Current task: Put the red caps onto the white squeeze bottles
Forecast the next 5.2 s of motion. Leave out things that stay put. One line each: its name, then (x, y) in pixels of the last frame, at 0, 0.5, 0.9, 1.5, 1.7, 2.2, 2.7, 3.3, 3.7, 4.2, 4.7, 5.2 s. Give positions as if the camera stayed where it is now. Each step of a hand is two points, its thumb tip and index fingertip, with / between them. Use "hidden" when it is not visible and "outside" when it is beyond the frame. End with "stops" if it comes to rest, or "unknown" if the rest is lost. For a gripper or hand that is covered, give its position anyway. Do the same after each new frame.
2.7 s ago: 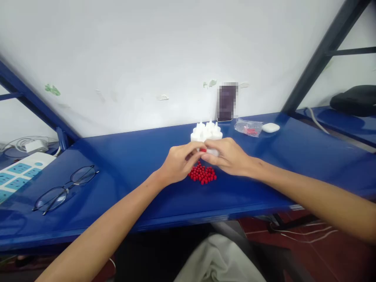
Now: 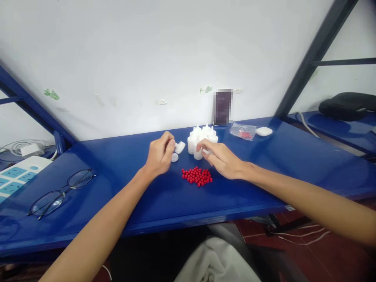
white squeeze bottle top: (180, 146) (173, 155) stops
white squeeze bottle top: hidden (218, 149) (210, 149) (208, 158) (208, 159) (207, 157) (204, 158) (205, 158) (205, 158) (205, 156) (204, 154) (204, 152)
small red cap: hidden hidden hidden hidden hidden hidden (188, 170) (195, 155) (196, 156) (197, 155) stops
left hand: (173, 141)/(173, 148) (176, 148)/(170, 150) (178, 170)/(183, 169) (183, 176)/(187, 173) (185, 176)/(187, 173) (188, 174)/(189, 173) (188, 172)/(190, 173) (195, 155)/(197, 155) (195, 157)/(199, 157) (200, 161)/(207, 162) (199, 160)/(204, 159) (198, 155)/(201, 154)
right hand: (204, 154)/(198, 154) (209, 155)/(210, 157) (205, 151)/(206, 157) (200, 161)/(200, 162) (200, 162)/(200, 163) (200, 161)/(197, 160) (199, 163)/(196, 159) (198, 160)/(196, 162) (197, 162)/(201, 163) (199, 161)/(206, 168) (199, 157)/(198, 159) (201, 152)/(198, 148)

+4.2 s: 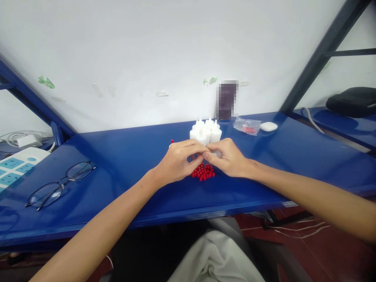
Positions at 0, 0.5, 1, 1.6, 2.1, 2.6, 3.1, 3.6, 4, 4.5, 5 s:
white squeeze bottle top: (208, 149) (208, 147) (208, 145) (173, 138) (173, 142) stops
white squeeze bottle top: hidden hidden hidden (205, 145) (209, 150) (210, 146) (208, 152) (196, 142) (185, 134) (171, 124) (173, 138)
small red cap: (200, 148) (201, 147) (202, 146) (166, 134) (170, 136) (171, 137) (172, 137) (172, 137) (172, 137) (172, 137) hidden
small red cap: hidden hidden hidden hidden hidden hidden hidden hidden hidden (162, 119) (171, 130)
left hand: (204, 155)/(210, 156) (202, 153)/(208, 152) (202, 148)/(205, 147) (167, 134)/(170, 134) (169, 137)/(172, 137) (182, 136)/(182, 134) (201, 149)/(204, 148) (203, 155)/(211, 153) (204, 156)/(212, 154) (164, 122)/(165, 118) (169, 132)/(173, 131)
right hand: (202, 154)/(209, 162) (203, 150)/(201, 152) (204, 145)/(201, 142) (201, 148)/(202, 147) (202, 155)/(200, 154) (202, 150)/(202, 152) (199, 154)/(201, 157) (201, 154)/(204, 163) (201, 154)/(206, 158) (207, 157)/(199, 151) (200, 158)/(188, 158)

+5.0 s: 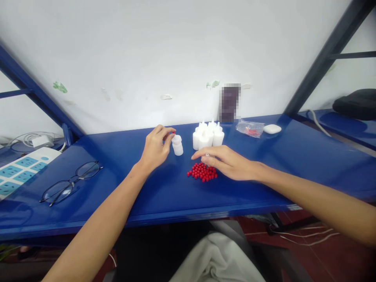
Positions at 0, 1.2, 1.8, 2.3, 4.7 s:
white squeeze bottle top: (177, 139) (168, 139) stops
white squeeze bottle top: (210, 156) hidden (203, 145) (176, 133) (167, 134)
small red cap: hidden hidden (198, 142) (174, 127) (166, 128)
left hand: (172, 134)/(177, 133) (204, 160)/(214, 158) (197, 144)/(198, 142) (175, 129)/(176, 128) unknown
right hand: (202, 159)/(191, 159) (202, 158)/(198, 159) (208, 147)/(198, 138) (215, 139)/(221, 144) (204, 154)/(200, 152)

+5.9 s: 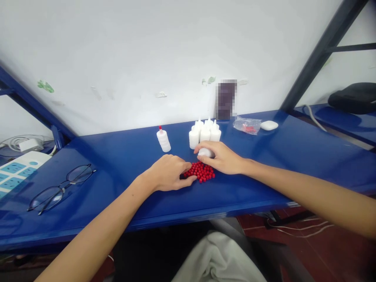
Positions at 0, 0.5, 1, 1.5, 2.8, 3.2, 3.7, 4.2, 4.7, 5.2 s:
white squeeze bottle top: (205, 153) (205, 153) (205, 154) (205, 154) (204, 154) (205, 150) (196, 146) (198, 149) (199, 148) (203, 145)
handful of red caps: (187, 173) (187, 173) (183, 174) (184, 174) (182, 173) (174, 164) (176, 145) (180, 153) (182, 155) (179, 152)
small red cap: hidden hidden hidden hidden hidden hidden (184, 141) (188, 144) (191, 142) (193, 139)
left hand: (194, 177)/(180, 177) (194, 175)/(181, 177) (189, 175)/(180, 177) (190, 174)/(179, 178) (190, 173)/(176, 178) (185, 153)/(170, 164) (188, 136)/(173, 150) (192, 140)/(178, 156) (191, 142)/(178, 157) (186, 142)/(178, 155)
right hand: (198, 157)/(195, 155) (198, 158)/(195, 156) (198, 157)/(195, 156) (199, 158)/(195, 157) (199, 159)/(196, 157) (198, 154)/(192, 151) (186, 149)/(191, 151) (188, 153)/(191, 152) (191, 156)/(183, 143) (194, 150)/(189, 141)

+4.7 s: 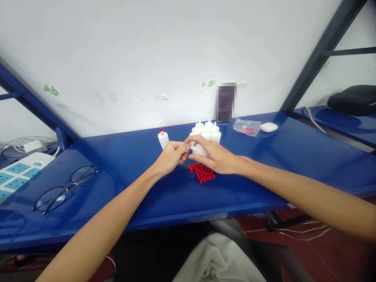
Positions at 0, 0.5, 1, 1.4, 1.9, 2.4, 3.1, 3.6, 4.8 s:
left hand: (192, 143)/(179, 158) (187, 143)/(179, 157) (189, 144)/(188, 158) (192, 151)/(191, 162) (185, 150)/(182, 158) (190, 146)/(181, 160) (197, 148)/(187, 166) (193, 147)/(192, 160) (185, 146)/(185, 151)
right hand: (191, 157)/(184, 144) (194, 151)/(190, 142) (193, 153)/(193, 144) (192, 153)/(190, 142) (193, 152)/(190, 142) (195, 158)/(187, 144) (193, 160)/(190, 151) (200, 151)/(196, 144) (196, 151)/(190, 138)

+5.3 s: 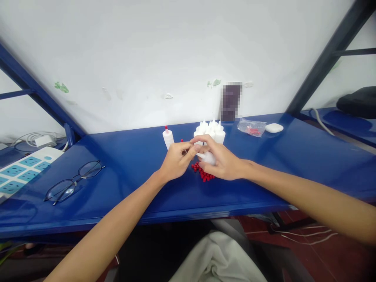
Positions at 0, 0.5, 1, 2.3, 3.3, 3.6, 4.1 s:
white squeeze bottle top: (208, 157) (211, 153) (216, 147) (183, 141) stops
white squeeze bottle top: hidden hidden hidden hidden (206, 147) (207, 160) hidden
small red cap: hidden hidden (207, 141) (180, 134) (181, 138) stops
left hand: (199, 145)/(192, 160) (205, 149)/(193, 162) (206, 156)/(205, 163) (186, 139)/(188, 144) (191, 143)/(185, 154) (205, 157)/(191, 162) (211, 167)/(195, 166)
right hand: (202, 165)/(190, 144) (203, 157)/(195, 152) (205, 151)/(203, 146) (210, 151)/(198, 147) (200, 149)/(202, 155) (201, 153)/(203, 167) (196, 168)/(204, 174)

